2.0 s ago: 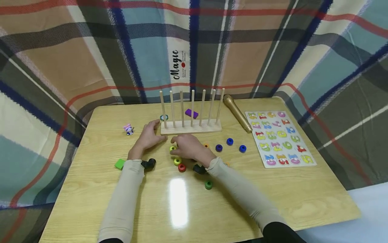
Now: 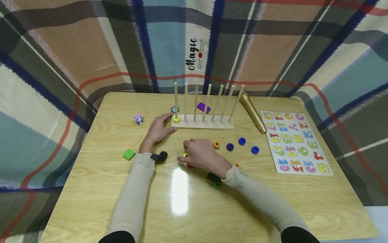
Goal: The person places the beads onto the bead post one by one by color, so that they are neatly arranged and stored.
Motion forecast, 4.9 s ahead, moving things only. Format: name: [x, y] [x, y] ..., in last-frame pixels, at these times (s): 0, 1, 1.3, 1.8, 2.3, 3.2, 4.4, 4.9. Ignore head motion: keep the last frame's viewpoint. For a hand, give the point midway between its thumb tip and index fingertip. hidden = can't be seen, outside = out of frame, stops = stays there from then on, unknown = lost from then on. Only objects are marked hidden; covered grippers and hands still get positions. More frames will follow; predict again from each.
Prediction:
yellow bead: [186, 155] [178, 83] [176, 82] [176, 89] [176, 116] stops
red bead: [202, 144] [202, 144] [202, 144] [202, 144] [202, 144] [192, 103] [185, 119] [185, 119]
right hand: [179, 155] [172, 84] [169, 82] [169, 85] [186, 115] [186, 104] [180, 120] [186, 166]

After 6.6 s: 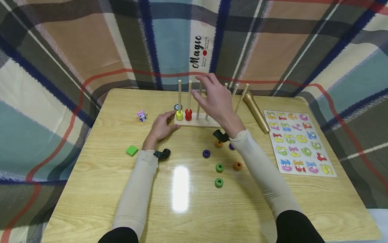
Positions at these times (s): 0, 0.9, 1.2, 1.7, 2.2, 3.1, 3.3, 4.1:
dark purple bead: [206, 154] [208, 123] [207, 81] [202, 83] [199, 117] stops
dark purple bead: [232, 147] [232, 147] [232, 147] [232, 147] [232, 147] [217, 98] [207, 81] [199, 114]
right hand: [190, 86] [201, 122] [200, 82] [196, 82] [221, 111] [212, 100] [202, 82] [200, 81]

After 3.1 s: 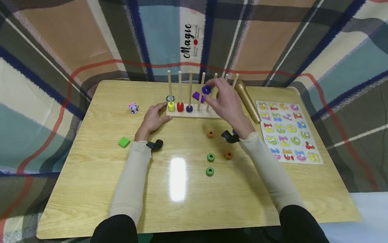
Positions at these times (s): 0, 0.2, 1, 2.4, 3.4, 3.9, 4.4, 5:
dark purple bead: [207, 90] [196, 72] [190, 106] stops
green bead: [210, 157] [210, 157] [210, 157] [209, 84] [198, 110] stops
green bead: [210, 171] [210, 171] [210, 171] [210, 171] [210, 171] [209, 171] [212, 92] [204, 76]
right hand: [202, 92] [191, 73] [189, 72] [204, 86] [204, 81] [204, 172] [206, 96] [199, 76]

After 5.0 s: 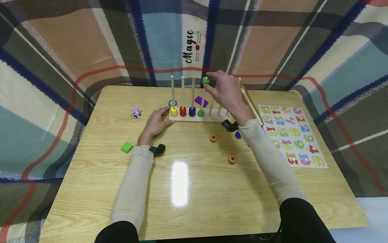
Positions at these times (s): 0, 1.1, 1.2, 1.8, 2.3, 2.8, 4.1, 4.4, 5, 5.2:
green bead: [206, 80] [201, 111] stops
orange bead: [213, 138] [217, 116] [219, 104] [219, 78] [210, 115] stops
orange bead: [232, 160] [232, 160] [232, 160] [232, 160] [232, 160] [230, 162] [212, 103] [210, 111] stops
blue bead: [238, 135] [238, 135] [238, 135] [238, 135] [238, 135] [238, 135] [238, 135] [238, 135] [231, 137] [229, 115]
right hand: [201, 80] [211, 116] [213, 106] [213, 78] [218, 93] [224, 163] [215, 78] [231, 108] [225, 136] [224, 115]

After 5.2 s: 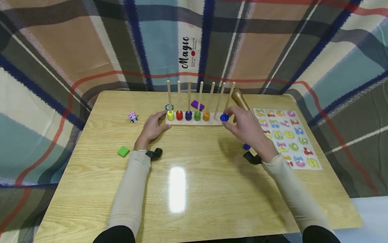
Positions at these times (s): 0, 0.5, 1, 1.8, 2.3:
blue bead: [224, 117] [225, 83] [219, 103] [214, 117] [214, 117]
blue bead: [247, 146] [247, 146] [247, 146] [244, 146] [230, 95]
right hand: [220, 118] [219, 84] [221, 84] [237, 148] [225, 97]

